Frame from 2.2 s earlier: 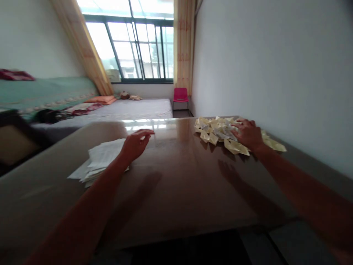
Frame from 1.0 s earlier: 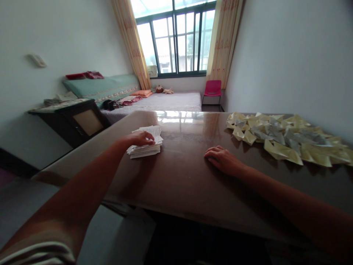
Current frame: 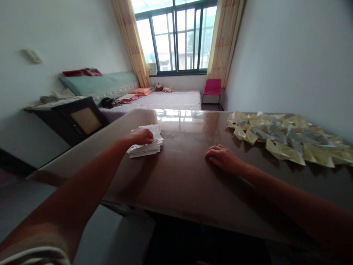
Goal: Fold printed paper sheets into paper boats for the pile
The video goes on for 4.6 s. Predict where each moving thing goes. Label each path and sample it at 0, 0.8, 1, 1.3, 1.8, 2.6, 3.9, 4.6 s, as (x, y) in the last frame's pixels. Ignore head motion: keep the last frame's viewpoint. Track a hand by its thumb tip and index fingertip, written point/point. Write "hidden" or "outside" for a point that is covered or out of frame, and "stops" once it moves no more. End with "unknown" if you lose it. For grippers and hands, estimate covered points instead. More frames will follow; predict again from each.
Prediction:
printed white paper sheet: hidden hidden hidden hidden (151, 132) (157, 134) (192, 136) (196, 137)
printed white paper sheet: (149, 134) (148, 134) (148, 133) (148, 133) (148, 132) (154, 131) (192, 131) (195, 131)
right hand: (211, 158)/(207, 158) (209, 155)/(207, 157) (209, 155)/(207, 157) (208, 155)/(206, 157) (179, 155)/(178, 160) (167, 142)/(169, 143) (204, 128)/(203, 134) (204, 129)/(205, 135)

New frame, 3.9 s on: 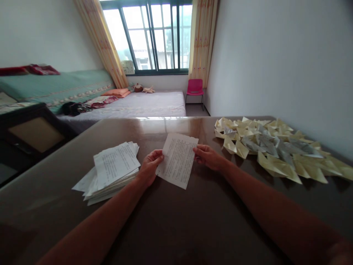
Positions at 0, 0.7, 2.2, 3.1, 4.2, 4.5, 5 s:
printed white paper sheet: (178, 160) (184, 161) (173, 172) (173, 175) (181, 165) (193, 172) (192, 176)
printed white paper sheet: (178, 160) (183, 160) (171, 168) (171, 170) (166, 157) (112, 158) (105, 164)
left hand: (167, 156)/(166, 153) (171, 159)/(172, 160) (180, 162)/(178, 161) (180, 163)/(179, 164) (164, 151)/(164, 154) (93, 140)/(85, 143) (127, 150)/(126, 152)
right hand: (193, 149)/(192, 155) (193, 149)/(194, 155) (180, 160)/(179, 162) (180, 160)/(181, 163) (190, 157)/(191, 156) (195, 156)/(199, 156) (194, 157)/(197, 158)

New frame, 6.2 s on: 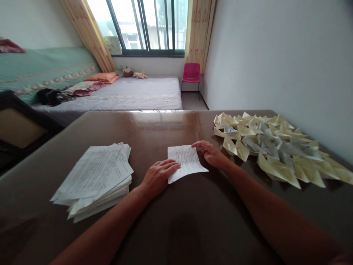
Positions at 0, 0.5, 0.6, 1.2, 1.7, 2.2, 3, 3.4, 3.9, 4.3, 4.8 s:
printed white paper sheet: (185, 162) (182, 157) (181, 158) (180, 160) (181, 159) (179, 160) (178, 158) (182, 157) (183, 164) stops
left hand: (171, 174)/(181, 167) (171, 164)/(170, 153) (169, 162)/(165, 146) (170, 167)/(174, 162) (186, 181)/(187, 165) (183, 181)/(186, 169) (171, 173)/(176, 169) (170, 169)/(176, 163) (176, 176)/(183, 175) (170, 177)/(176, 177) (171, 173)/(176, 170)
right hand: (206, 157)/(193, 149) (192, 157)/(193, 159) (192, 157)/(192, 153) (191, 156)/(190, 156) (192, 156)/(190, 157) (188, 164)/(183, 164) (186, 174)/(181, 165) (192, 164)/(190, 163) (192, 170)/(190, 171) (187, 159)/(193, 163) (186, 159)/(192, 161)

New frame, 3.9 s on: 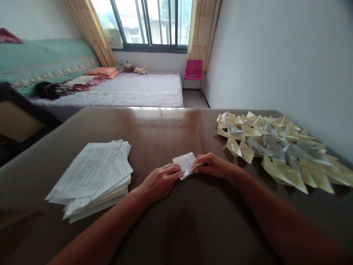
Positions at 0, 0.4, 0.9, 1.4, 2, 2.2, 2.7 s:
left hand: (178, 177)/(185, 176) (171, 178)/(177, 177) (172, 173)/(178, 171) (182, 182)/(186, 172) (181, 182)/(182, 176) (180, 181)/(184, 173) (180, 180)/(180, 176)
right hand: (195, 171)/(192, 172) (189, 159)/(196, 163) (188, 159)/(194, 161) (189, 158)/(194, 159) (181, 174)/(175, 160) (179, 194)/(178, 163) (186, 180)/(186, 156)

